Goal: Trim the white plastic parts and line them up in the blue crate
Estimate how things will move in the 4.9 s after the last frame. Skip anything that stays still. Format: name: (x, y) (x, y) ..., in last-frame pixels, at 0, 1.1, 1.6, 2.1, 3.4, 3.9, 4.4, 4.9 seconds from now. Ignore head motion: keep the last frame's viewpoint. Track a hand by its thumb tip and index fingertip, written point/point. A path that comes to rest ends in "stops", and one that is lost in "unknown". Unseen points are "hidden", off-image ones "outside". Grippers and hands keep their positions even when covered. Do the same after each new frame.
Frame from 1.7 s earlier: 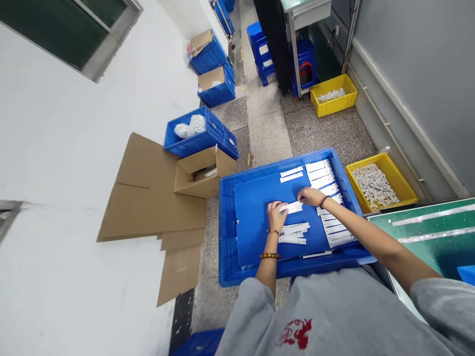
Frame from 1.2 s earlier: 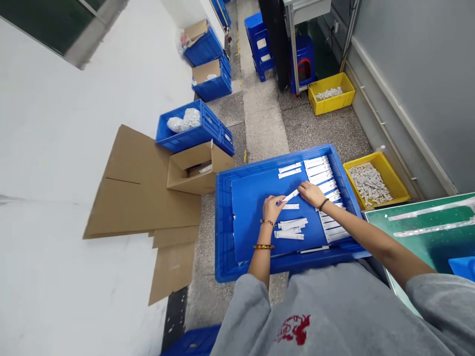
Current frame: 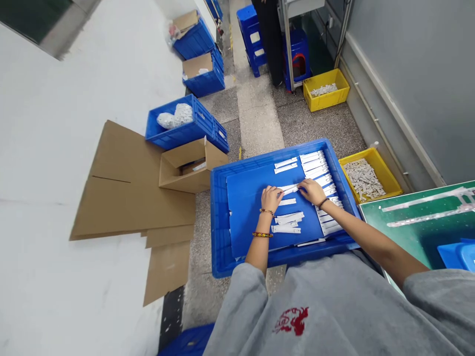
white plastic strip: (289, 187) (285, 178) (283, 178) (284, 174) (279, 177) stops
white plastic strip: (289, 192) (287, 183) (285, 184) (286, 180) (283, 193) (285, 196) (284, 192) (287, 193)
left hand: (283, 193)/(285, 194) (278, 177)/(280, 173) (282, 169)/(285, 165) (284, 171)/(285, 166) (281, 212)/(285, 210) (285, 212)/(285, 208) (283, 198)/(280, 189) (282, 203)/(283, 203)
right hand: (298, 190)/(299, 188) (293, 181)/(294, 177) (292, 182)/(292, 178) (290, 179)/(291, 175) (295, 195)/(293, 192) (296, 199)/(295, 196) (291, 193)/(291, 189) (296, 197)/(297, 193)

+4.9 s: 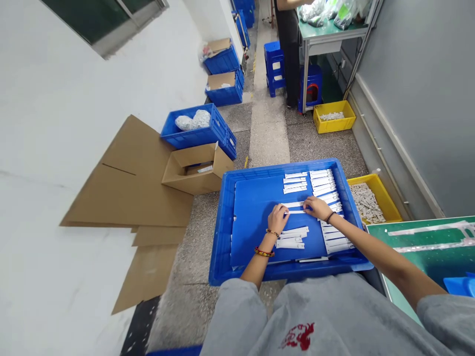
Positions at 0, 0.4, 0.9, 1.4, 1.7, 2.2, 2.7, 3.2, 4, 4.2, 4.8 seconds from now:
white plastic strip: (295, 212) (293, 210) (291, 203) (290, 203) (290, 203) (290, 203) (290, 203) (291, 203) (297, 202) stops
left hand: (288, 214)/(289, 214) (286, 213)/(284, 204) (283, 207)/(284, 198) (283, 206)/(283, 198) (283, 206)/(283, 198) (283, 206)/(283, 199) (283, 206)/(283, 199) (283, 206)/(284, 198) (288, 205)/(286, 196) stops
right hand: (302, 211)/(303, 207) (302, 209)/(301, 203) (302, 203)/(299, 199) (302, 203)/(298, 199) (302, 203)/(298, 199) (302, 203)/(298, 199) (303, 203)/(298, 199) (301, 202)/(299, 198) (302, 181)/(303, 176) stops

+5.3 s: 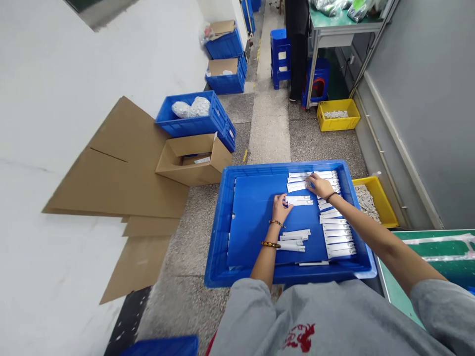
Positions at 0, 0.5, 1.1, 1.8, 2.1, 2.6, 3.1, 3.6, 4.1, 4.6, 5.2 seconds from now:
small bunch of white plastic strips: (295, 235) (295, 235) (298, 234) (297, 230) (297, 230) (297, 230) (297, 229) (297, 229) (296, 224) (300, 222) (300, 221)
left hand: (291, 206)/(288, 195) (288, 235)/(290, 229) (287, 240)/(288, 235) (289, 238)/(288, 232) (290, 238)/(288, 232) (290, 238)/(288, 232) (290, 237)/(288, 231) (290, 237)/(288, 231) (290, 232)/(289, 229) (293, 230)/(293, 231) (292, 227)/(294, 225)
right hand: (307, 188)/(306, 181) (307, 201)/(304, 196) (315, 184)/(311, 180) (312, 185)/(308, 179) (312, 187)/(310, 181) (314, 190)/(309, 187) (316, 185)/(308, 181) (310, 197)/(308, 196) (303, 228)/(304, 224) (307, 215)/(306, 215) (310, 216)/(307, 215)

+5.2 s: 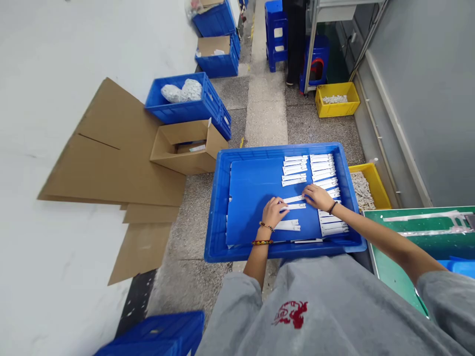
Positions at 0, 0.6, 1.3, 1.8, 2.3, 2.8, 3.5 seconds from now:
small bunch of white plastic strips: (295, 203) (292, 193) (296, 189) stops
white plastic strip: (286, 223) (286, 223) (290, 220) (293, 217) stops
white plastic strip: (287, 227) (287, 227) (287, 227) (287, 227) (296, 226) (296, 222) (292, 222)
left hand: (287, 209)/(288, 208) (282, 221)/(283, 219) (280, 225)/(283, 227) (280, 228)/(283, 226) (284, 231)/(285, 232) (287, 225)/(288, 224) (280, 224)/(284, 216)
right hand: (305, 198)/(302, 198) (302, 194)/(300, 193) (299, 218)/(297, 217) (304, 213)/(303, 214) (305, 214)/(303, 215) (307, 214)/(302, 213) (303, 224)/(298, 218)

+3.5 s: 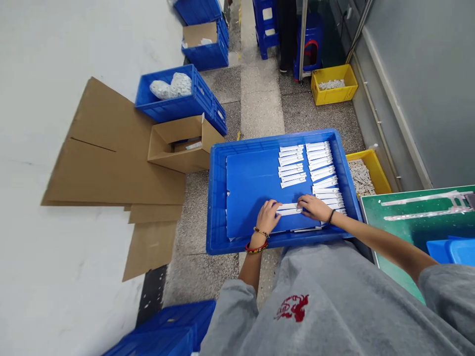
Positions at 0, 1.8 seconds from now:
left hand: (279, 215)/(283, 207) (363, 213)/(377, 201)
right hand: (302, 213)/(297, 208) (393, 283)/(385, 282)

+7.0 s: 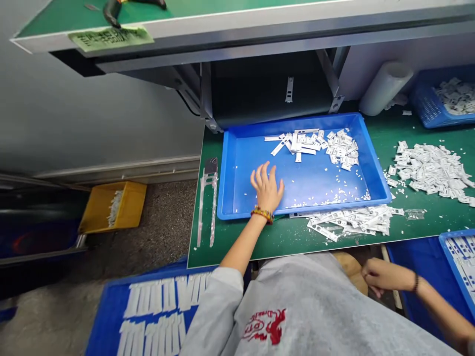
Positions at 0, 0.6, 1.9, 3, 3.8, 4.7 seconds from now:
pile of untrimmed white plastic parts: (298, 142) (285, 149) (267, 161) (266, 167) (264, 170) (259, 181)
slotted white plastic part: hidden (305, 132) (289, 143) (290, 102) hidden hidden
left hand: (280, 180)/(275, 168) (287, 160)/(284, 145) (252, 158)/(257, 150) (253, 161)/(261, 149) (252, 160)/(257, 154) (259, 146)/(265, 152)
right hand: (366, 276)/(380, 292) (308, 146)/(309, 144) (292, 149)/(291, 146) (284, 138)/(282, 132) (277, 167)/(274, 167) (274, 150)/(265, 162)

